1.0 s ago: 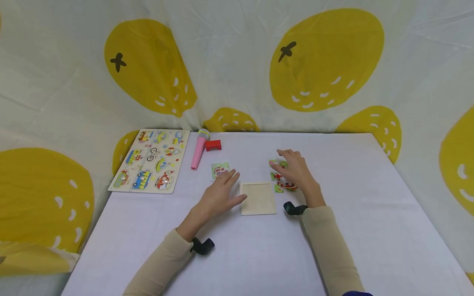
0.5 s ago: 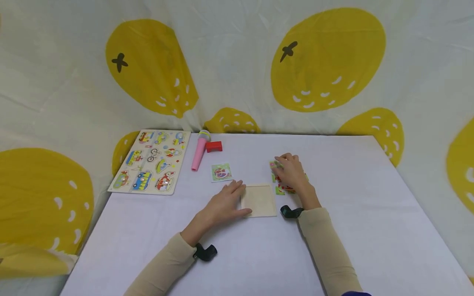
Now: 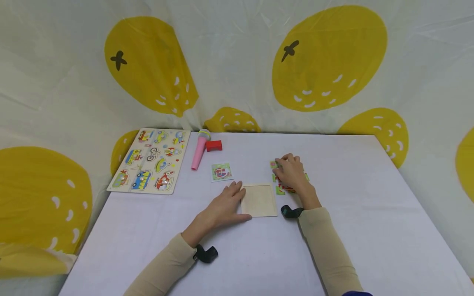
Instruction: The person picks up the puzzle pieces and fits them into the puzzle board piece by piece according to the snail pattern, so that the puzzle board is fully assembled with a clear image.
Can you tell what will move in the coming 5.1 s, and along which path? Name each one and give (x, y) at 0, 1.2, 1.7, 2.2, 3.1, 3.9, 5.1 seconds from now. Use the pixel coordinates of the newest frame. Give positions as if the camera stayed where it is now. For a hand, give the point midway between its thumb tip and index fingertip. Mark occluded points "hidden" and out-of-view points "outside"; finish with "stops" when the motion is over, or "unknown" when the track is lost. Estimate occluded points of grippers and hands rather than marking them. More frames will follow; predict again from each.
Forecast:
green puzzle corner piece with pink spot: (274, 164) (268, 168) (259, 176) (251, 187) stops
right hand: (280, 165) (274, 165) (265, 173) (257, 184) (255, 188) (260, 180) (288, 163)

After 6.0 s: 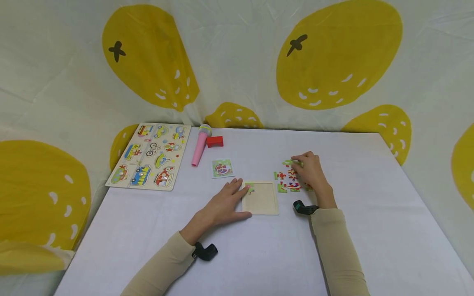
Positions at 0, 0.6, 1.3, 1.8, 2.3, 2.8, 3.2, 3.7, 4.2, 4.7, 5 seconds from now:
green puzzle edge piece: (290, 164) (290, 163) (288, 161) (277, 165) (265, 177) (258, 185) stops
right hand: (298, 162) (298, 162) (297, 161) (285, 165) (273, 175) (267, 183) (265, 185) (265, 185) (264, 185) (269, 178) (277, 171)

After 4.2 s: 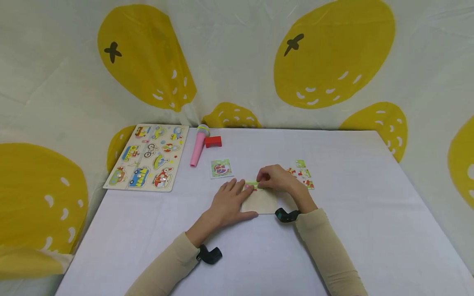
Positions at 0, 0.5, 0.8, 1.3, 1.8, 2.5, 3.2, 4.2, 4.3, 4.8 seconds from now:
green puzzle corner piece with pale spots: (301, 164) (301, 164) (301, 164) (301, 164) (301, 164) (302, 163) (303, 163) (299, 159) (297, 160) (285, 168)
right hand: (263, 185) (268, 177) (275, 170) (291, 161) (301, 161) (306, 163) (308, 163) (307, 155) (306, 156) (291, 166)

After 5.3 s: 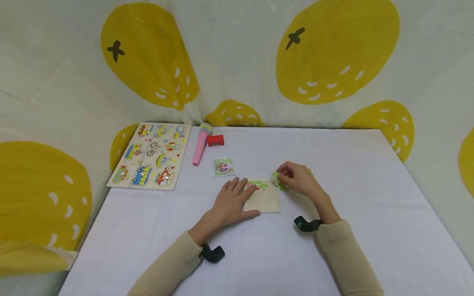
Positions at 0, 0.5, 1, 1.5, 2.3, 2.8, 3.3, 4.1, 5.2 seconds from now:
green puzzle corner piece with pale spots: (276, 178) (270, 184) stops
green and red puzzle edge piece: (281, 174) (281, 174) (281, 174) (281, 174) (281, 174) (281, 173) (282, 173) (281, 172) (254, 192)
right hand: (284, 175) (278, 182) (275, 185) (273, 187) (282, 176) (287, 172) (287, 173) (289, 170) (261, 190)

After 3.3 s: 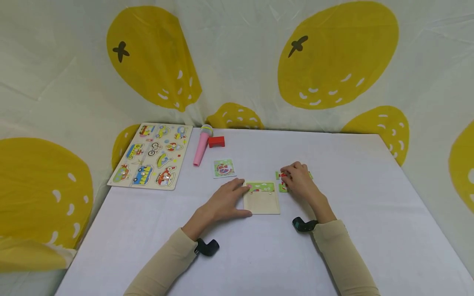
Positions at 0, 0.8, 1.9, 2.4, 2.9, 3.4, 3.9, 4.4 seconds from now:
green and red puzzle edge piece: (281, 175) (281, 174) (254, 193) stops
right hand: (287, 176) (289, 172) (261, 191) (258, 194) (258, 197) (261, 195) (274, 181) (287, 173)

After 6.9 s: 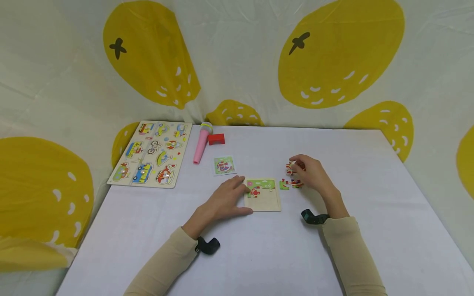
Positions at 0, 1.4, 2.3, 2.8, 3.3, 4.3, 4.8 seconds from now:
red and white puzzle center piece: (292, 169) (262, 188) (260, 192) stops
right hand: (297, 164) (270, 184) (265, 191) (264, 193) (265, 192) (267, 189) (277, 182)

